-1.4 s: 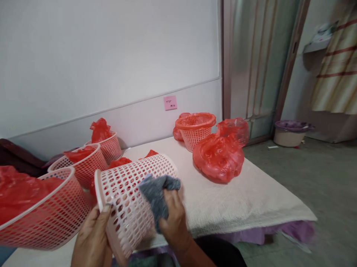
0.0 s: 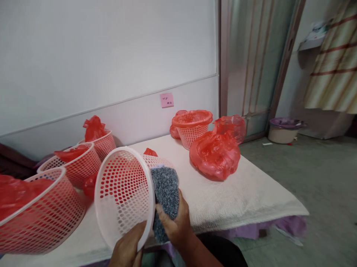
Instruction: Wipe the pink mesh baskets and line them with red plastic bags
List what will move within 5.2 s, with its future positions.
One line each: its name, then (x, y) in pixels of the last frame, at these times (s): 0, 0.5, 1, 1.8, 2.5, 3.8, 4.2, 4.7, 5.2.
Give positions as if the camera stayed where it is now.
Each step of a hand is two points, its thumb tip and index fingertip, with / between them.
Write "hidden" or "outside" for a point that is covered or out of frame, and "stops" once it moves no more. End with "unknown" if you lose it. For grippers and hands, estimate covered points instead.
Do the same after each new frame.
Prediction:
pink mesh basket: (131, 194) (130, 191) (126, 200) (136, 187) (135, 193) (126, 194) (127, 192) (127, 202) (135, 195)
gray knitted cloth: (165, 199) (177, 186) (173, 188) (145, 220) (166, 194) (139, 220) (140, 223) (164, 202) (184, 179)
left hand: (149, 241)/(152, 227) (123, 215)/(119, 207) (115, 204)/(113, 198) (134, 188)/(138, 188) (136, 227)/(141, 214) (115, 194)/(118, 190) (129, 190)/(133, 188) (142, 252)/(153, 230) (132, 220)/(129, 215)
right hand: (159, 207)/(167, 187) (174, 189)/(179, 177) (173, 191)/(174, 178) (141, 234)/(149, 208) (165, 203)/(170, 184) (134, 244)/(149, 209) (136, 241)/(140, 215) (160, 214)/(172, 191) (180, 187)/(184, 171)

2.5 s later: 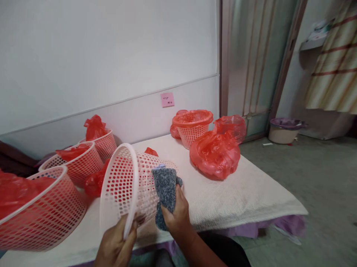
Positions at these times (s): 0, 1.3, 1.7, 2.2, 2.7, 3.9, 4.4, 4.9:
pink mesh basket: (136, 191) (126, 192) (127, 191) (128, 200) (135, 193) hidden (136, 195) (140, 189)
gray knitted cloth: (166, 193) (139, 218) (141, 221) (164, 200) (184, 178) (130, 231) (167, 198) (179, 180)
left hand: (136, 225)/(142, 212) (115, 193)/(118, 188) (129, 188)/(133, 186) (142, 249)/(153, 228) (132, 218)/(129, 213) unknown
right hand: (165, 201)/(170, 182) (134, 241)/(149, 207) (137, 239)/(140, 213) (160, 212)/(172, 189) (180, 186)/(184, 170) (135, 242)/(137, 222) (163, 210)/(165, 201) (177, 183)/(182, 171)

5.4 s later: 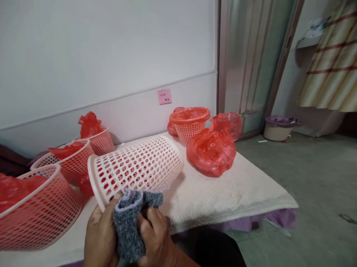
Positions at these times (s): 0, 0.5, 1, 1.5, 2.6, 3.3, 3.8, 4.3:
pink mesh basket: (136, 172) (130, 189) (119, 180) (126, 188) (122, 190) (140, 184) (152, 179) (141, 177)
gray knitted cloth: (131, 222) (178, 189) (136, 214) (167, 191) (170, 196) (188, 182) (186, 191) (183, 201)
left hand: (126, 193)/(125, 193) (107, 196)/(110, 184) (106, 181)/(109, 175) (148, 211)/(147, 192) (104, 206)/(99, 194) unknown
right hand: (135, 243)/(132, 212) (177, 179)/(179, 172) (129, 244)/(141, 205) (159, 201)/(162, 189) (171, 181)/(172, 177) (190, 170)/(192, 169) unknown

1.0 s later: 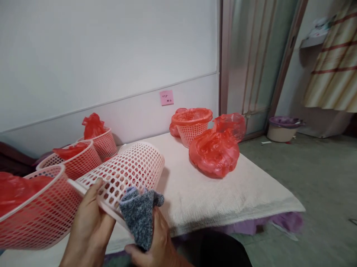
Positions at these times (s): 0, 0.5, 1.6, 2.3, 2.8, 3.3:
pink mesh basket: (123, 180) (130, 189) (126, 191) (143, 185) (155, 180) (144, 178)
gray knitted cloth: (139, 215) (170, 192) (173, 197) (191, 183) (188, 193) (186, 202)
left hand: (110, 181)/(113, 176) (152, 212)/(150, 193) (109, 207)/(103, 195) unknown
right hand: (132, 245)/(144, 205) (162, 202)/(165, 190) (174, 182)/(175, 178) (193, 171)/(195, 170) unknown

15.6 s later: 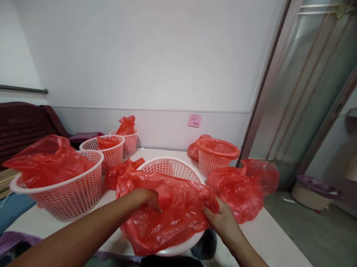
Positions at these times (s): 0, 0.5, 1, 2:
red plastic bag: (165, 210) (169, 199) (168, 196) (171, 203)
left hand: (164, 208)/(162, 204) (170, 256)/(167, 236) (168, 239)/(167, 236) (171, 261)/(169, 246)
right hand: (204, 205)/(201, 203) (206, 203)/(204, 200) (208, 200)/(204, 196) (211, 186)/(209, 181)

